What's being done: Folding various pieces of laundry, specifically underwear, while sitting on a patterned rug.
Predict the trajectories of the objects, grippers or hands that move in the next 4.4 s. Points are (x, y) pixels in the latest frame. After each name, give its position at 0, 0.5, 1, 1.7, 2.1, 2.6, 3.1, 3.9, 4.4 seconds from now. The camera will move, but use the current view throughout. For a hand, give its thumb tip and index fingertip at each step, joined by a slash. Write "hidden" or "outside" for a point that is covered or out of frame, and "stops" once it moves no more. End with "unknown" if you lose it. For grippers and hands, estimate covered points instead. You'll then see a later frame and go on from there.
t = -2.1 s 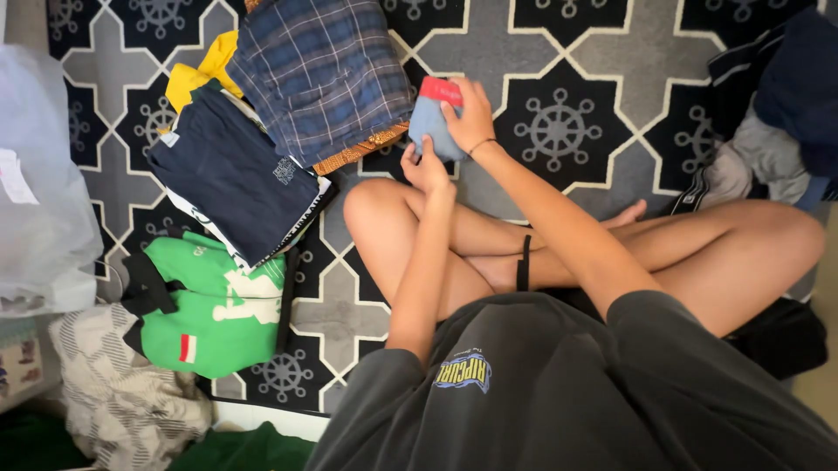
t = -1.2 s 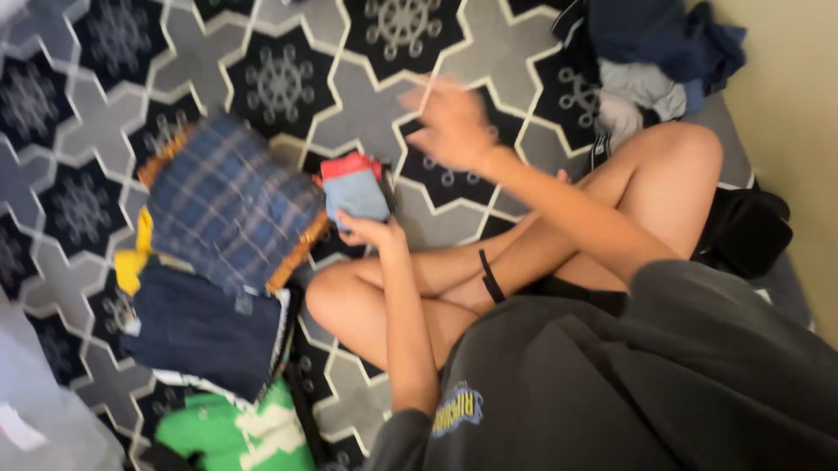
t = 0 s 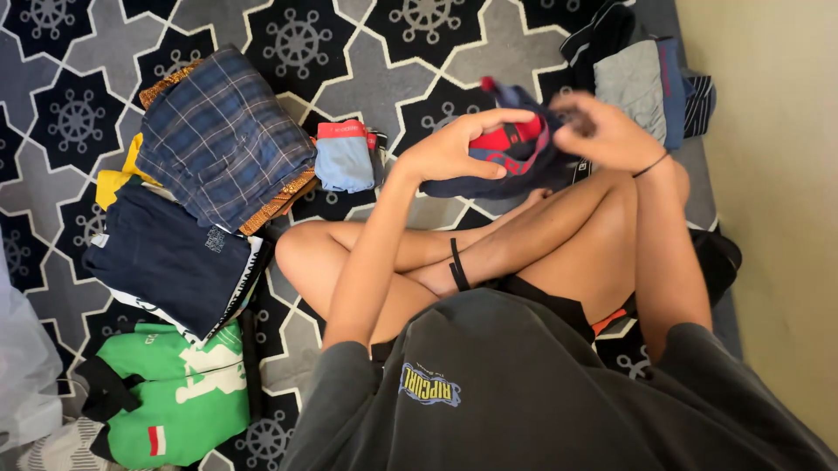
navy briefs with red lettering: (504, 150) (465, 161) (470, 140) (440, 169) (439, 153) (447, 141) (456, 139) (447, 145) (453, 149)
left hand: (503, 177)/(531, 110) (439, 178)/(434, 149) (361, 145)/(340, 140) (326, 144)/(312, 133) (331, 143)/(306, 129) (328, 135)/(316, 136) (376, 123)/(374, 113) (409, 170)/(398, 153) (464, 148)/(441, 114)
right hand: (566, 143)/(557, 106) (510, 159)/(515, 143) (603, 115)/(579, 120) (565, 209)/(559, 206) (540, 173)/(553, 164) (561, 137)/(577, 126) (533, 98)/(531, 86) (501, 152)/(502, 140) (476, 157)/(497, 132)

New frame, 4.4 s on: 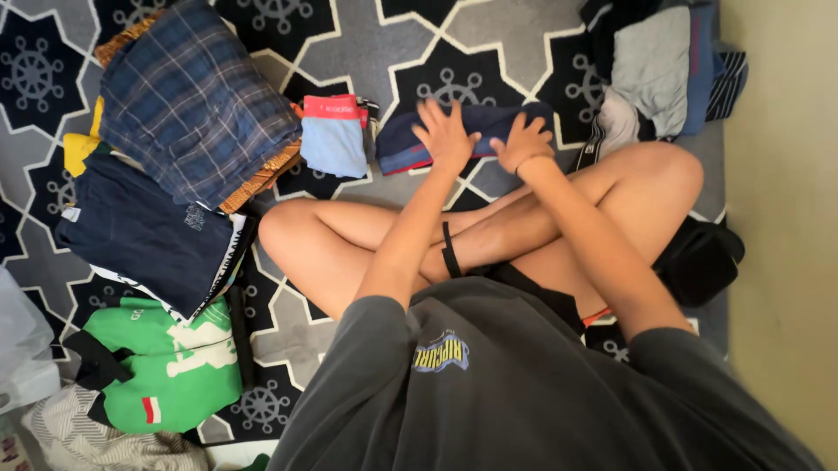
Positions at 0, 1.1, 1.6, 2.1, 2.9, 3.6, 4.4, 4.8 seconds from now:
navy briefs with red lettering: (465, 133) (464, 129) (437, 158) (348, 159) (337, 145) stops
left hand: (478, 136)/(455, 96) (434, 129)/(459, 122) (424, 162)/(429, 141) (324, 156)/(333, 144) (317, 140)/(328, 151) (304, 184)/(312, 174) (327, 215)/(325, 216) (333, 212)/(331, 215)
right hand: (490, 146)/(515, 117) (482, 113)/(473, 101) (437, 130)/(433, 114) (345, 152)/(343, 118) (312, 148)/(305, 110) (401, 120)/(398, 81) (589, 108)/(598, 96) (597, 104)/(603, 96)

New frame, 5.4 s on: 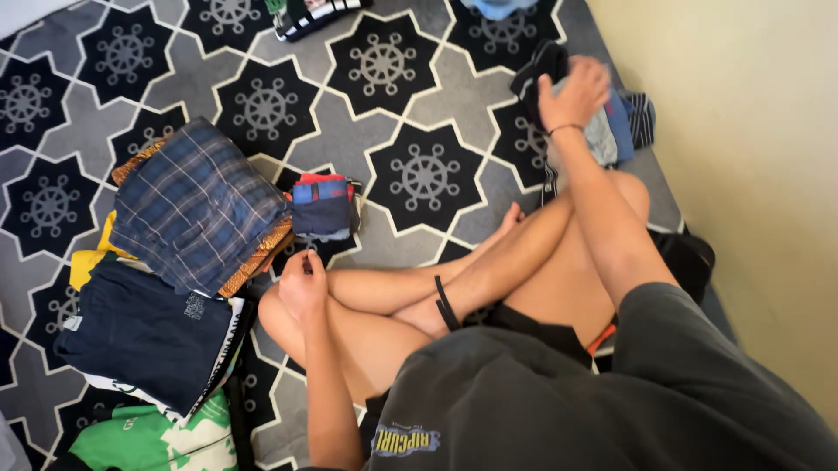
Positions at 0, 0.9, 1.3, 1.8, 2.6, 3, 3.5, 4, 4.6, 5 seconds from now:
black boxer briefs with striped waistband: (537, 79) (504, 90) (495, 114) (491, 106) (443, 163) (457, 166) (436, 158) (458, 122) (437, 116) (448, 48)
black boxer briefs with striped waistband: hidden (503, 91) (494, 115) (490, 107) (443, 164) (445, 148) (461, 100) (571, 31) (587, 20) (587, 20)
left hand: (312, 253)/(312, 256) (522, 115)/(485, 72) (462, 100)/(477, 98) (416, 124)/(423, 104) (398, 157)/(387, 140) (403, 180)/(406, 176) (413, 205)/(413, 204) (434, 139)/(433, 141) (375, 47)/(359, 63) (358, 78)/(354, 68)
right hand: (543, 77)/(572, 59) (507, 66)/(502, 59) (498, 77)/(489, 63) (512, 78)/(509, 55) (484, 138)/(479, 127) (442, 150)/(446, 136) (474, 75)/(477, 81) (622, 19)/(630, 28) (511, 93)/(513, 86) (551, 34)/(537, 20)

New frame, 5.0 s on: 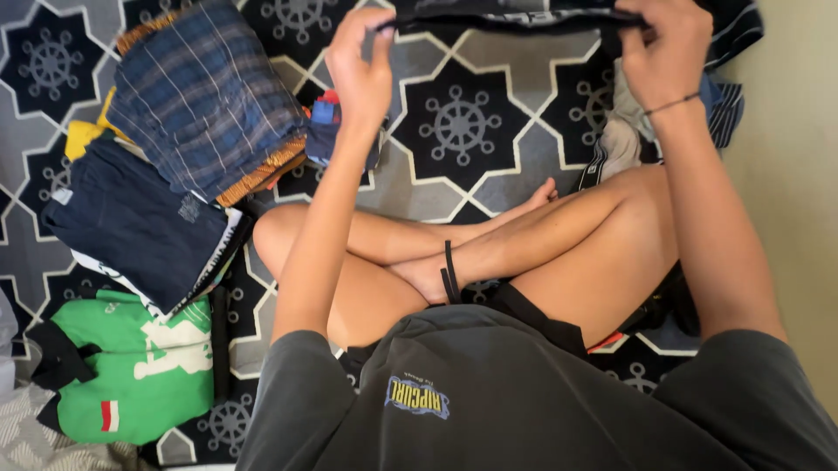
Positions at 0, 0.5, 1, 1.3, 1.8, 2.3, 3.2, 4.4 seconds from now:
black boxer briefs with striped waistband: (504, 16) (485, 112) (491, 88) (500, 85) (494, 92) (474, 81) (491, 81) (468, 108)
left hand: (387, 29)/(385, 15) (412, 172)/(415, 166) (412, 66)/(410, 59) (452, 61)/(449, 36) (492, 88)/(490, 68) (490, 76)/(497, 56) (441, 108)/(431, 90) (456, 124)/(449, 107)
right hand: (633, 26)/(623, 4) (567, 166)/(557, 158) (561, 62)/(574, 64) (549, 62)/(571, 40) (492, 96)/(551, 66) (494, 85)/(493, 72) (540, 63)/(518, 59) (491, 107)/(492, 72)

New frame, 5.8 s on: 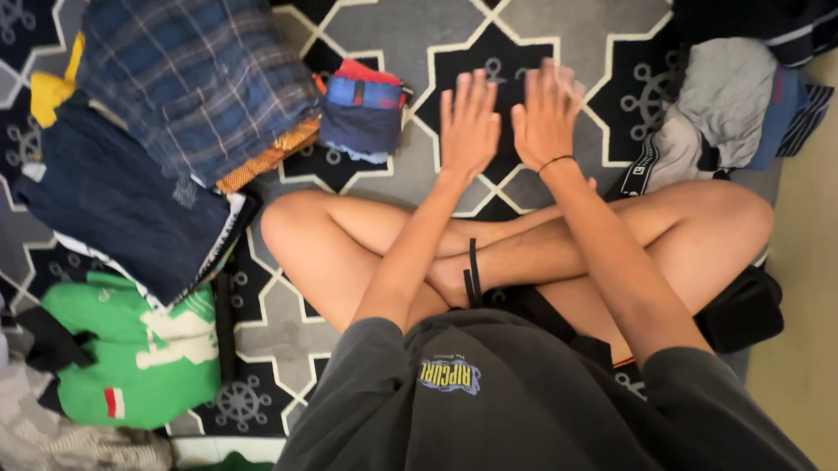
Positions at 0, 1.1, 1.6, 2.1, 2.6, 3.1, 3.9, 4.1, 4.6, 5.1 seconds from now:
black boxer briefs with striped waistband: (508, 120) (416, 140) (354, 100) (348, 104) (376, 52) (375, 6) (382, 9) stops
black boxer briefs with striped waistband: (753, 21) (753, 21) (753, 21) (753, 21) (753, 21) (753, 21) (753, 21) outside outside (642, 91)
left hand: (492, 109)/(484, 77) (408, 110)/(396, 60) (327, 104)/(294, 117) (326, 119)/(314, 130) (329, 70)/(320, 46) outside (483, 47)/(482, 14) (547, 81)/(550, 57) (584, 80)/(590, 57) (705, 72)/outside
right hand: (515, 108)/(534, 71) (417, 142)/(406, 108) (353, 103)/(387, 61) (346, 107)/(369, 70) (380, 39)/(388, 15) (376, 13)/outside outside outside outside (739, 39)/(781, 5)

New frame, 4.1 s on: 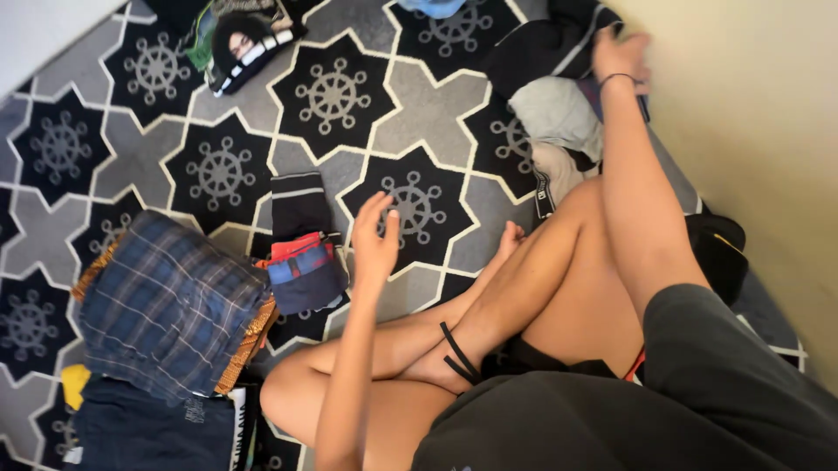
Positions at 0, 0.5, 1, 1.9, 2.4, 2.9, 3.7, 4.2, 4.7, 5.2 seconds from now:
black boxer briefs with striped waistband: (550, 47) (514, 50) (409, 198) (336, 227) (400, 237) (392, 220) (374, 191) (407, 202) (411, 208) (413, 211)
left hand: (392, 213)/(385, 199) (408, 203)/(402, 189) (418, 190)/(397, 118) (283, 228)/(269, 230) (316, 283)/(293, 266) (297, 268)/(291, 265) (345, 276)/(343, 276) (376, 293)/(377, 289) (384, 297)/(375, 294) (379, 291)/(377, 285)
right hand: (601, 25)/(637, 31) (554, 29)/(559, 9) (435, 156)/(433, 136) (393, 232)/(398, 230) (457, 232)/(465, 207) (484, 226)/(496, 207) (480, 212)/(483, 205) (481, 238)/(482, 233) (494, 238)/(483, 231) (493, 237)/(482, 233)

